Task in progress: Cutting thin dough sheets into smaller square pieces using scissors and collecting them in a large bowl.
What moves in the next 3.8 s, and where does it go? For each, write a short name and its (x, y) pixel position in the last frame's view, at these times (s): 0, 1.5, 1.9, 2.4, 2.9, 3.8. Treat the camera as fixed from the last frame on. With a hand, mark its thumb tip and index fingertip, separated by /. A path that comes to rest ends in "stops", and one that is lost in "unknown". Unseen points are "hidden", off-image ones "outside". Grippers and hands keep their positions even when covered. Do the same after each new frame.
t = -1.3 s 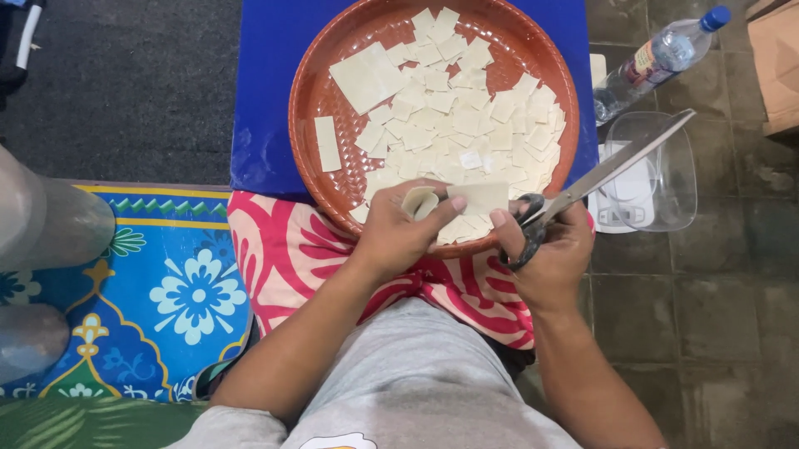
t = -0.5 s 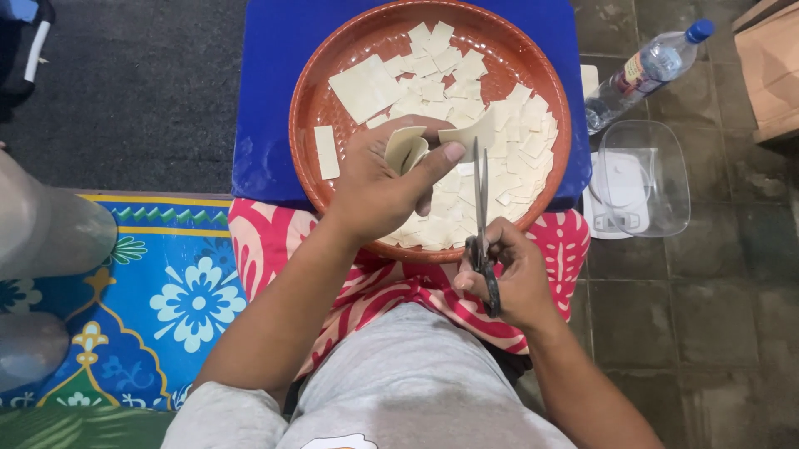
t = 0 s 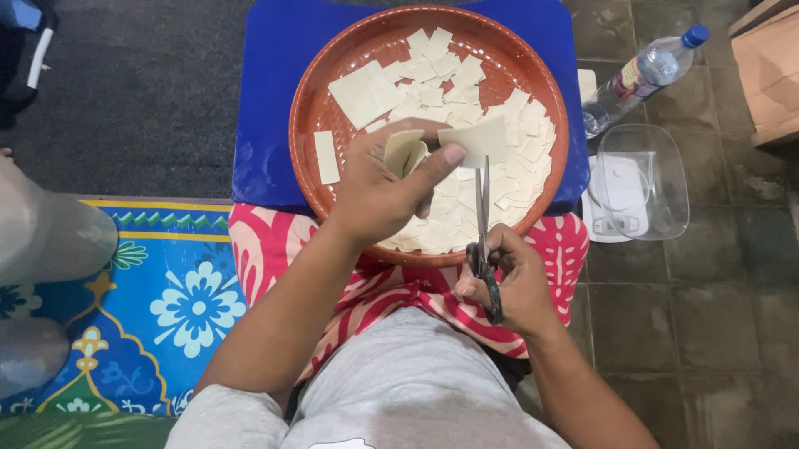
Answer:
black-handled scissors: (483, 237) (488, 220) (509, 184) (523, 167) (559, 193) (482, 235)
bunch of dough strips: (444, 146) (402, 183) (425, 219) (438, 219) (429, 146) (428, 129)
left hand: (452, 152)/(453, 136) (393, 128)/(417, 139) (431, 197)/(440, 173) (455, 213)/(460, 186) (426, 154)/(424, 142) (439, 139)/(444, 124)
right hand: (449, 292)/(477, 265) (462, 248)/(489, 256) (466, 213)/(500, 217) (479, 200)/(508, 197) (486, 232)/(517, 225) (457, 282)/(478, 263)

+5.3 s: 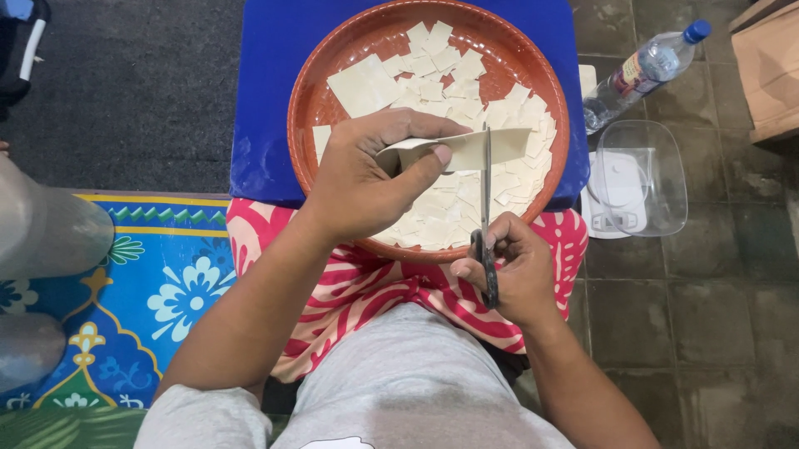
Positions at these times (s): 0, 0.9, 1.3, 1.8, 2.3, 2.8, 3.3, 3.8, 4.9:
black-handled scissors: (486, 222) (467, 221) (465, 220) (473, 218) (471, 216) (482, 188) (529, 164) (520, 196) (470, 229)
bunch of dough strips: (452, 151) (427, 115) (438, 115) (448, 135) (443, 136) (418, 172) (440, 164) (427, 163) (448, 161)
left hand: (439, 147)/(457, 128) (432, 106)/(431, 93) (441, 106)/(434, 94) (462, 129)/(449, 115) (463, 130)/(450, 117) (385, 116)/(423, 96) (426, 165)/(436, 150) (421, 163)/(424, 150) (446, 159)/(446, 145)
right hand: (451, 268)/(484, 254) (439, 269)/(468, 255) (439, 271)/(466, 254) (444, 262)/(472, 249) (442, 255)/(474, 251) (439, 218)/(463, 223) (469, 192)/(504, 186) (473, 228)/(504, 224) (439, 273)/(471, 263)

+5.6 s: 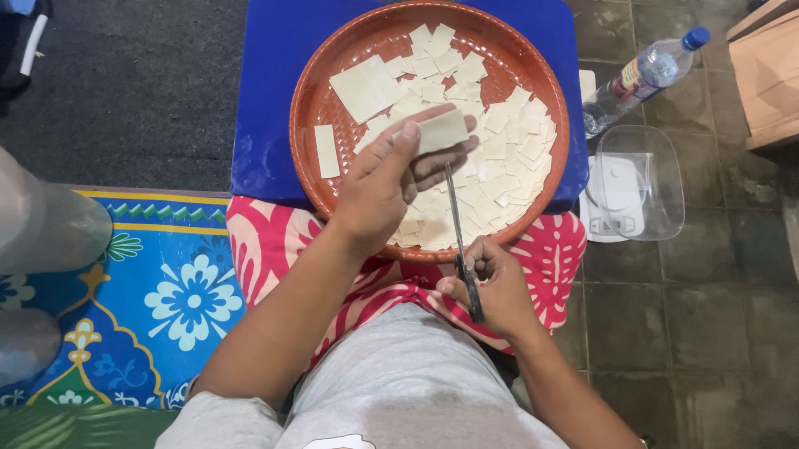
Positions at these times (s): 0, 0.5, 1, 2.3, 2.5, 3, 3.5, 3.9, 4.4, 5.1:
black-handled scissors: (459, 241) (459, 239) (467, 234) (580, 240) (583, 263) (556, 251) (550, 246) (546, 252) (546, 255) (559, 250)
bunch of dough strips: (437, 132) (451, 139) (467, 156) hidden hidden hidden hidden hidden hidden hidden
left hand: (407, 121)/(446, 104) (421, 126)/(463, 113) (439, 140)/(480, 130) (318, 140)/(305, 99) (247, 191)/(252, 191) (287, 204)/(280, 202) (319, 217)/(318, 221) (544, 420)/(558, 432) (574, 440)/outside outside/(705, 416)
right hand: (435, 287)/(466, 273) (440, 282)/(469, 272) (441, 275)/(470, 268) (533, 239)/(558, 243) (549, 253)/(564, 264) (531, 243)/(546, 258) (525, 242)/(544, 259) (526, 251)/(543, 264) (526, 255)/(544, 267) (534, 250)/(544, 264)

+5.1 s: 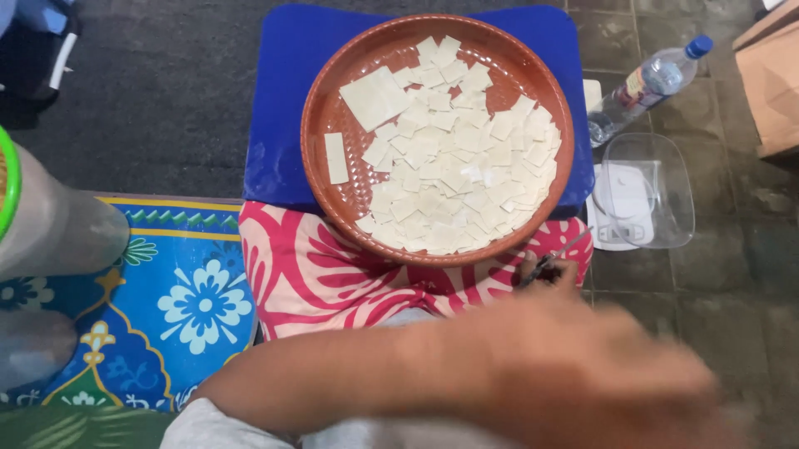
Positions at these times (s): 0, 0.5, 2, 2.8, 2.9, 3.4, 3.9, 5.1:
black-handled scissors: (558, 254) (558, 260) (553, 260) (558, 262) (560, 266) (572, 267) (528, 227) (510, 190)
large square dough sheet: (376, 97) (376, 97) (374, 94) (386, 89) (392, 102) (447, 207) (465, 214) (450, 208)
left hand: (682, 426)/(681, 386) (391, 153)/(400, 141) (384, 128)/(379, 121) (378, 92)/(369, 87) (363, 93)/(361, 87) (426, 205)/(420, 170) (434, 207)/(431, 179) (412, 172)/(452, 184)
right hand: (533, 255)/(544, 269) (533, 254)/(548, 268) (530, 256)/(544, 270) (532, 258)/(545, 271) (535, 260)/(547, 272) (505, 261)/(511, 261) (481, 234)/(509, 232) (472, 209)/(496, 211)

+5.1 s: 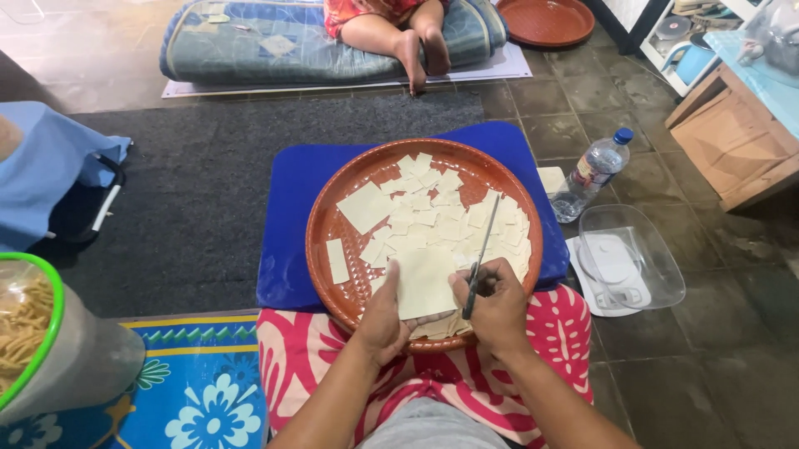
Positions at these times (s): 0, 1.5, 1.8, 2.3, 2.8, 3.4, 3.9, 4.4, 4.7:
black-handled scissors: (478, 262) (488, 270) (487, 270) (494, 262) (501, 263) (519, 279) (537, 275) (562, 299) (539, 285)
large square dough sheet: (424, 282) (428, 292) (433, 294) (429, 293) (431, 294) (440, 310) (449, 300) (455, 317) (449, 321)
left hand: (392, 255)/(429, 262) (453, 314)/(439, 283) (460, 321)/(444, 284) (453, 307)/(443, 298) (426, 286)/(439, 287) (421, 305)/(442, 301) (416, 304)/(428, 290) (429, 307)/(441, 298) (429, 303)/(448, 304)
right hand: (448, 282)/(470, 282) (446, 296)/(469, 289) (445, 296)/(468, 289) (454, 288)/(476, 284) (462, 289)/(481, 284) (469, 314)/(493, 301) (481, 296)/(507, 289) (487, 315)/(514, 306) (479, 303)/(503, 301)

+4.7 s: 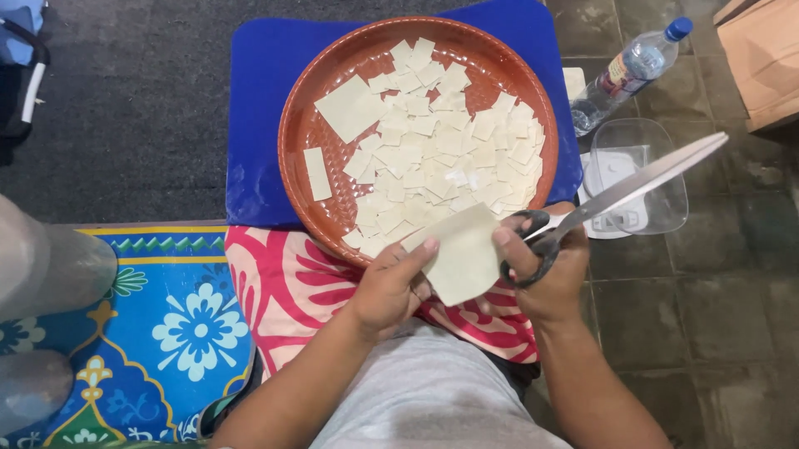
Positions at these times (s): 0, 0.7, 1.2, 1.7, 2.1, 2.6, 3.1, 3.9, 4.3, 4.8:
black-handled scissors: (577, 217) (555, 190) (557, 188) (551, 208) (577, 196) (605, 201) (562, 204) (530, 226) (564, 229) (569, 224)
large square dough sheet: (459, 254) (480, 227) (460, 215) (469, 236) (480, 231) (475, 237) (459, 244) (443, 254) (463, 253) (460, 251)
left hand: (437, 235)/(459, 234) (469, 275)/(464, 221) (472, 268)/(460, 210) (461, 261)/(456, 217) (474, 268)/(470, 215) (466, 260)/(474, 215) (432, 247)/(450, 243) (443, 245)/(443, 247) (435, 250)/(433, 235) (418, 248)/(417, 235)
right hand: (497, 236)/(527, 234) (502, 212)/(519, 212) (504, 208)/(518, 211) (485, 239)/(517, 231) (514, 220)/(516, 209) (511, 223)/(531, 218) (483, 225)/(507, 219) (476, 262)/(505, 250) (497, 262)/(532, 245) (501, 254)/(535, 234)

